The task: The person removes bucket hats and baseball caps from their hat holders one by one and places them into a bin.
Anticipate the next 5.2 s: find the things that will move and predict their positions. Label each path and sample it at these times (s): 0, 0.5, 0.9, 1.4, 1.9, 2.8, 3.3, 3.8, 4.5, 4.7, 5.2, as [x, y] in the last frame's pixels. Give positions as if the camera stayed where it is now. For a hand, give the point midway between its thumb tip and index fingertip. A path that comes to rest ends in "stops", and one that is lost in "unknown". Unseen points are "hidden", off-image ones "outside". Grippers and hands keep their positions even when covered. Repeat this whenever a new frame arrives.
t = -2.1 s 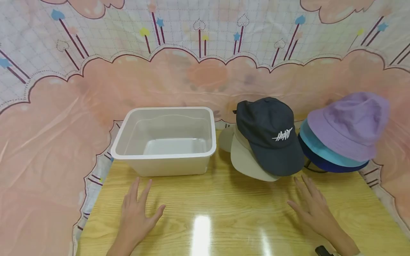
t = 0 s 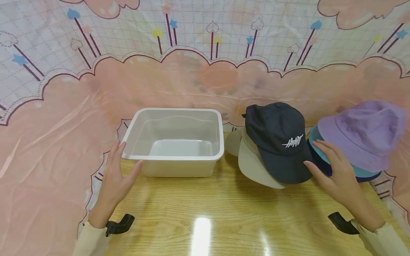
dark navy baseball cap with white logo: [278, 142] [278, 142] [278, 142] [278, 142] [278, 142] [277, 143] [277, 143] [280, 138] [289, 124] [293, 120] [294, 112]
left hand: [129, 153] [128, 147] [128, 146] stops
right hand: [304, 153] [297, 141] [295, 131] [289, 123] [280, 112] [266, 112] [268, 111] [280, 104] [301, 92] [307, 87] [314, 73]

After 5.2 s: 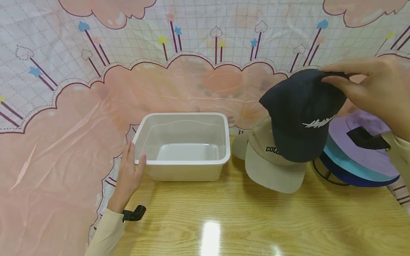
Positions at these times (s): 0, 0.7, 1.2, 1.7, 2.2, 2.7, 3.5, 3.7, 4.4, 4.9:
dark navy baseball cap with white logo: [302, 114] [284, 105] [259, 100] [235, 97] [216, 109] [198, 116] [187, 133] [188, 139] [181, 150] [186, 145]
right hand: [322, 73] [297, 63] [265, 57] [240, 56] [215, 72] [193, 83] [180, 107] [180, 115] [176, 137] [178, 142]

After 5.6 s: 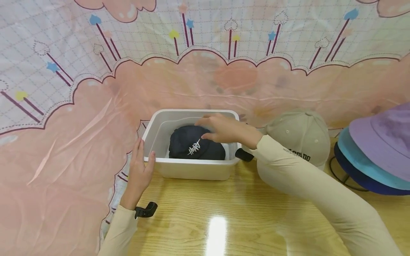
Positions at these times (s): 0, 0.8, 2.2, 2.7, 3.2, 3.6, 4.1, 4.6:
right hand: [194, 132] [214, 123] [263, 112] [278, 111] [284, 113] [287, 115] [288, 119] [290, 117]

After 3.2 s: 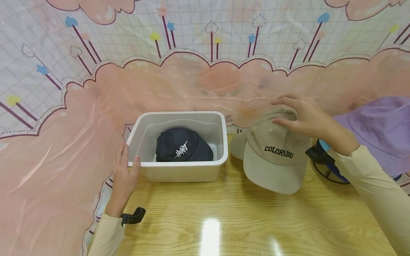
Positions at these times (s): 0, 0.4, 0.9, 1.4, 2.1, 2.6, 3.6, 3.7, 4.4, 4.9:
beige COLORADO baseball cap: [277, 151] [277, 151] [276, 149] [275, 150] [279, 157] [277, 160] [287, 142] [288, 138] [283, 128] [264, 131]
right hand: [267, 113] [269, 114] [271, 119] [273, 117] [275, 121] [279, 121] [291, 101] [293, 98] [287, 86] [269, 80]

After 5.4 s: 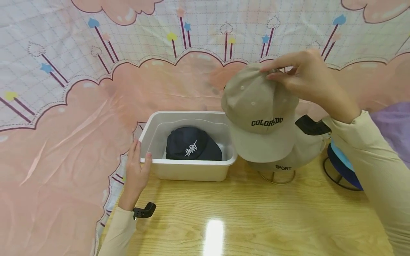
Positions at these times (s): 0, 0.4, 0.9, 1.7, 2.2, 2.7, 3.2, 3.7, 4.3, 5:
beige COLORADO baseball cap: [261, 113] [242, 110] [223, 109] [200, 119] [195, 122] [192, 129] [190, 136] [188, 145] [192, 143] [192, 143]
right hand: [259, 74] [241, 75] [217, 78] [190, 90] [185, 93] [185, 104] [185, 118] [186, 131] [192, 129] [217, 118]

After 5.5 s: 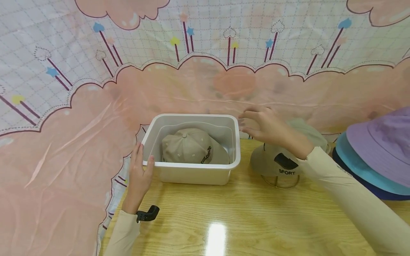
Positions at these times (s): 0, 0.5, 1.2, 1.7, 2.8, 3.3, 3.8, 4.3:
khaki SPORT baseball cap: [288, 152] [288, 152] [288, 152] [289, 151] [289, 148] [289, 146] [292, 137] [295, 129]
right hand: [236, 123] [251, 126] [268, 132] [278, 133] [280, 126] [284, 119] [292, 109] [298, 99]

